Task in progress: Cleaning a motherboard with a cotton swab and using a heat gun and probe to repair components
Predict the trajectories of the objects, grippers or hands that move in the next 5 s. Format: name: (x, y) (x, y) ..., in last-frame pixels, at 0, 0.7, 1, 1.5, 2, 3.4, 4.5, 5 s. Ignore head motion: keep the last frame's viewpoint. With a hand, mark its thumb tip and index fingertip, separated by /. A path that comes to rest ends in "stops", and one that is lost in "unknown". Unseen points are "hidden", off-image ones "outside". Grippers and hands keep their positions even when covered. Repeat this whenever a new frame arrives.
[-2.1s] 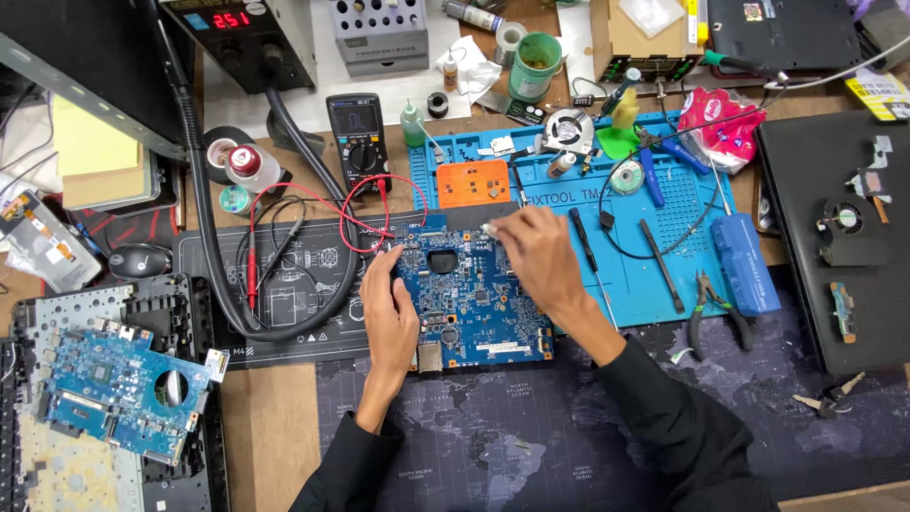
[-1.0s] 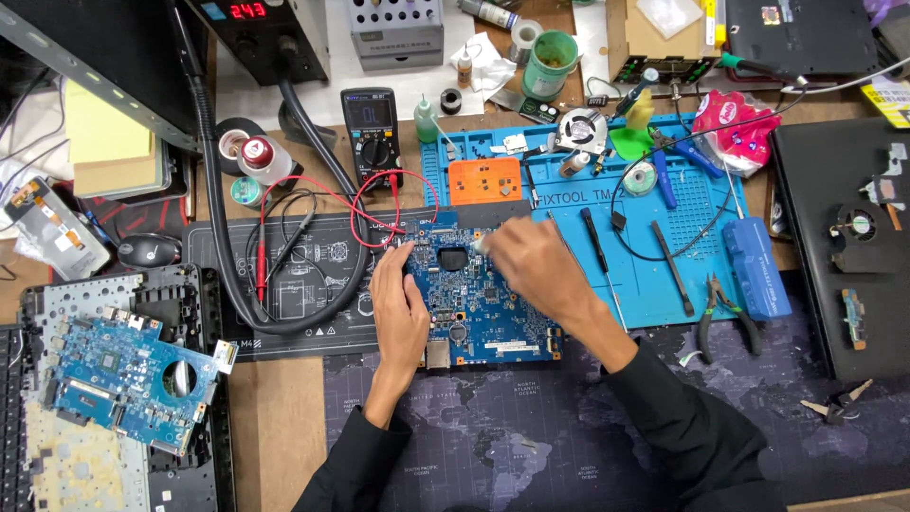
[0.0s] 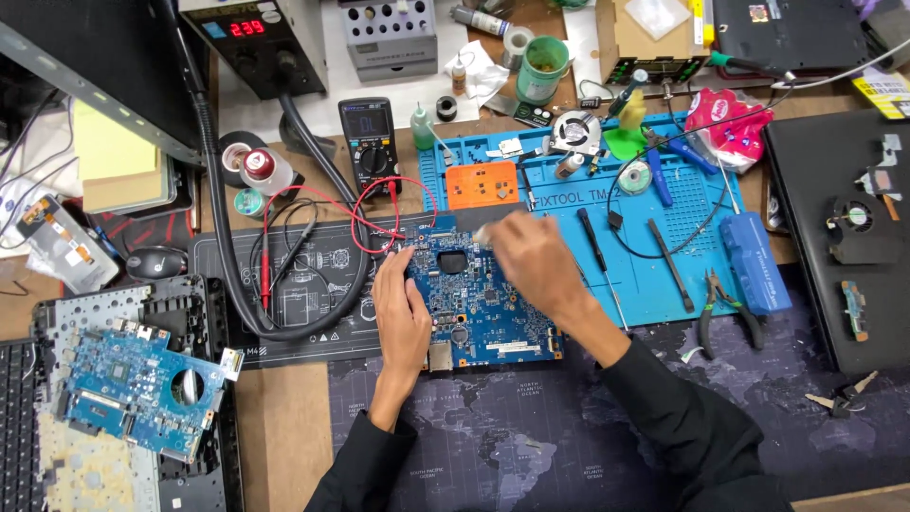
small white cotton wad: (481, 236) (495, 232) (507, 201) (571, 206) (568, 217) stops
left hand: (409, 283)/(414, 251) (409, 283)/(414, 249) (408, 284)/(414, 250) (409, 281)/(413, 247) (429, 266)/(435, 236) (402, 269)/(408, 243) (431, 219)/(446, 199) (444, 105)/(458, 79)
right hand: (494, 242)/(488, 241) (501, 236)/(496, 233) (509, 207)/(502, 200) (577, 204)/(570, 194) (552, 234)/(555, 212) (512, 251)/(509, 251) (510, 171)/(505, 166) (487, 111)/(476, 99)

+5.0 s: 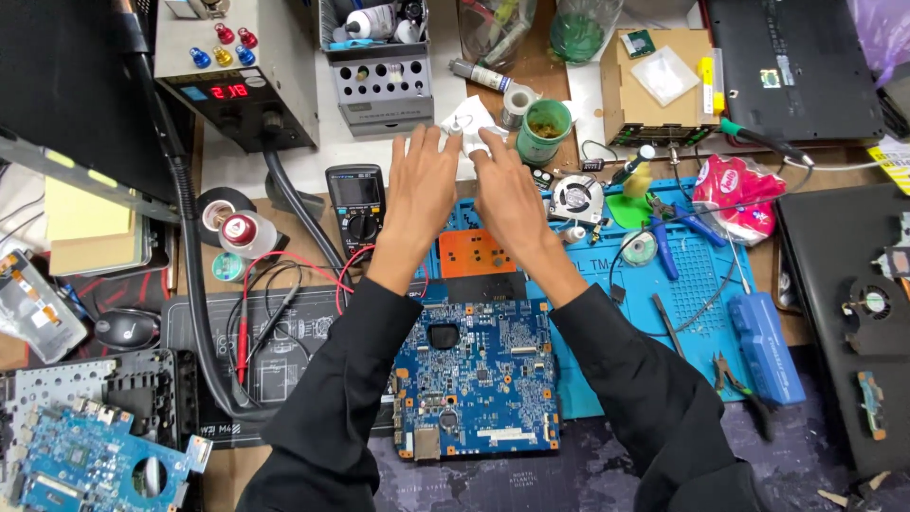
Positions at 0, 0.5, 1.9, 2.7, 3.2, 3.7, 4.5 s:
white tissue: (471, 125) (477, 116) (478, 327) (479, 318) stops
left hand: (439, 167)/(455, 142) (444, 158)/(463, 121) (469, 366)/(476, 333) (501, 362)/(494, 324) (507, 359)/(495, 318) (498, 354)/(492, 315) (497, 353)/(494, 316)
right hand: (485, 175)/(474, 162) (460, 174)/(465, 160) (482, 380)/(480, 349) (466, 383)/(468, 325) stops

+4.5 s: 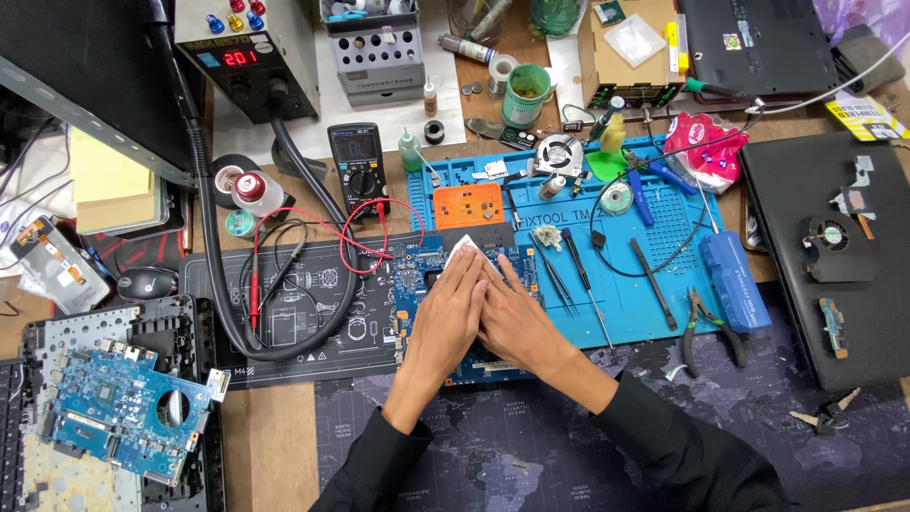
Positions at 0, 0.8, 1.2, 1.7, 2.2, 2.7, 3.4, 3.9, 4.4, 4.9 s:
white tissue: (464, 253) (475, 271) (497, 230) (474, 247) (470, 245) (470, 244) (470, 248) (471, 251) (551, 226) (565, 252)
left hand: (486, 285)/(482, 256) (451, 278)/(464, 260) (461, 244)/(471, 224) (444, 263)/(450, 242) (496, 274)/(486, 251) (489, 270)/(487, 250) (440, 294)/(467, 251) (446, 293)/(463, 256) (471, 284)/(488, 249) (521, 276)/(536, 246)
right hand: (460, 324)/(457, 273) (498, 294)/(486, 281) (544, 259)/(523, 244) (460, 301)/(456, 254) (475, 318)/(462, 274) (478, 308)/(465, 270) (462, 320)/(458, 263) (496, 295)/(461, 263) (579, 251)/(563, 236) (556, 224)/(565, 196)

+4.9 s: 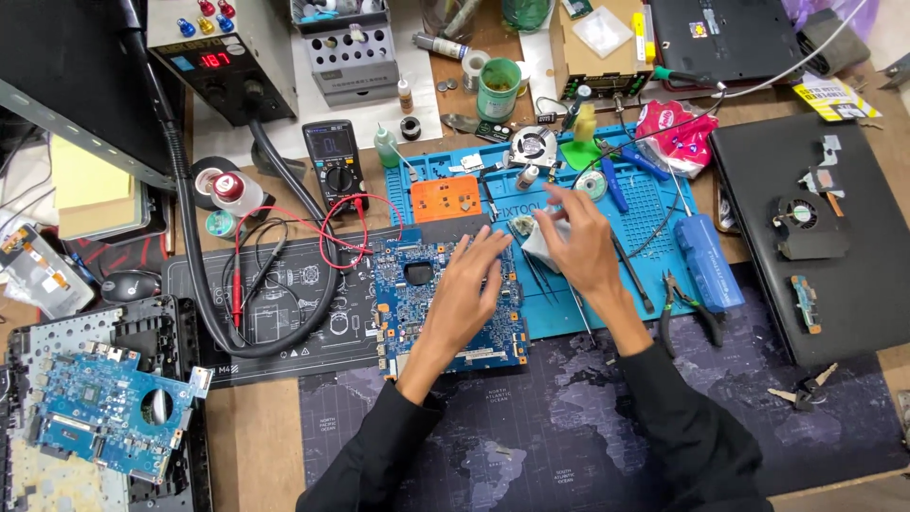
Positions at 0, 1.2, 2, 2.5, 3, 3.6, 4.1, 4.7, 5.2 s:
large square blue motherboard: (448, 304) (456, 308) (454, 306) (498, 278) (662, 250) (674, 249) (693, 241) stops
small amber flux tube with white cap: (528, 176) (534, 244) (527, 263) (587, 248) (780, 209) (782, 204) (638, 223) (539, 190) (539, 188)
left hand: (501, 265)/(514, 235) (382, 283)/(399, 268) (396, 297)/(402, 271) (457, 284)/(477, 261) (627, 256)/(659, 253) (651, 246)/(682, 235) (580, 241)/(608, 226) (511, 243)/(536, 232) (462, 254)/(484, 240)
right hand: (534, 213)/(542, 186) (523, 258)/(524, 251) (520, 277)/(519, 270) (576, 260)/(582, 241) (767, 214)/(777, 205) (771, 210)/(780, 203) (627, 235)/(635, 213) (537, 204)/(539, 183) (483, 224)/(487, 228)

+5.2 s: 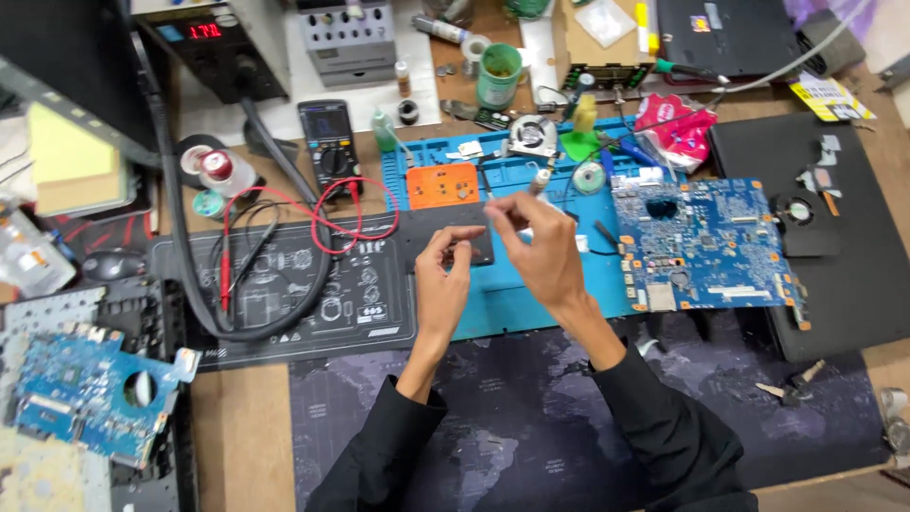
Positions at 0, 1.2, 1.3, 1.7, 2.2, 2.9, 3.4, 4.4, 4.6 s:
narrow blue motherboard with round cutout: (97, 393) (77, 391) (78, 392) (92, 384) (221, 341) (272, 328) (364, 294) (434, 267) (433, 266)
left hand: (462, 243)/(485, 229) (120, 367)/(130, 341) (122, 366)/(132, 340) (104, 361)/(119, 335) (114, 350)/(127, 324) (147, 342)/(140, 310) (267, 311)/(264, 282) (352, 275)/(358, 247) (354, 275)/(359, 248)
right hand: (484, 213)/(488, 217) (186, 375)/(188, 371) (178, 375)/(178, 374) (192, 354)/(188, 356) (297, 295)/(288, 294) (354, 272)/(350, 278) (440, 234)/(442, 240) (512, 238)/(510, 213) (511, 239)/(509, 213)

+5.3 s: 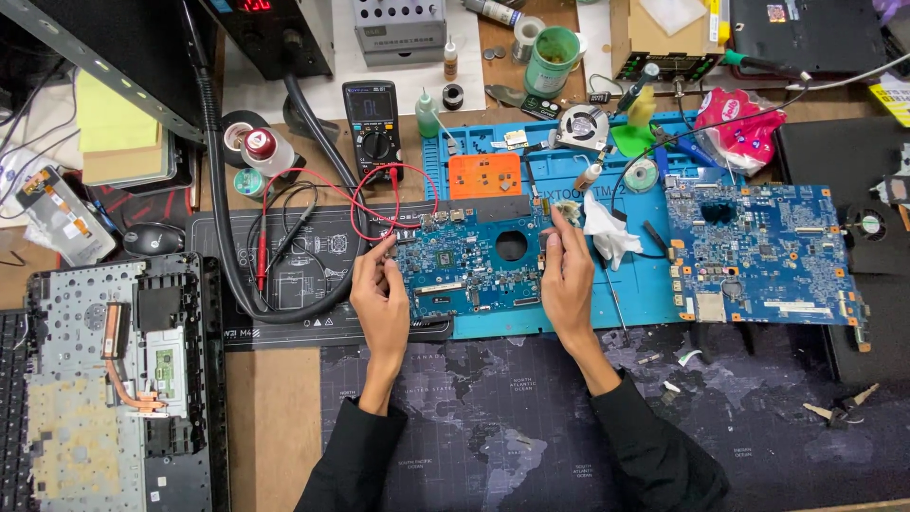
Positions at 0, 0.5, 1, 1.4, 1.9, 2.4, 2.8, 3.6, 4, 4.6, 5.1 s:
narrow blue motherboard with round cutout: (468, 260) (460, 264) (454, 275) (453, 266) (444, 266) (435, 255) stops
black heat gun with hose: (192, 28) (192, 28) (192, 28) (192, 28) (192, 28) (192, 28) (192, 28) (187, 16) (180, 9) (240, 62) (401, 225)
left hand: (387, 266)/(395, 240) (382, 264)/(389, 237) (401, 288)/(397, 260) (402, 276)/(404, 251) (395, 283)/(398, 258) (334, 254)/(339, 231) (222, 160)/(203, 134) (205, 81)/(196, 78) (185, 72)/(182, 67) (135, 144)/(134, 121) (304, 205)/(333, 187)
right hand: (556, 239)/(551, 210) (544, 241)/(548, 211) (537, 247)/(541, 225) (531, 244)/(537, 221) (503, 242)/(510, 217) (382, 233)/(391, 234) (280, 175)/(288, 177) (274, 152)/(273, 132) (269, 140)/(265, 119) (394, 189)/(372, 177) (424, 255)/(416, 209)

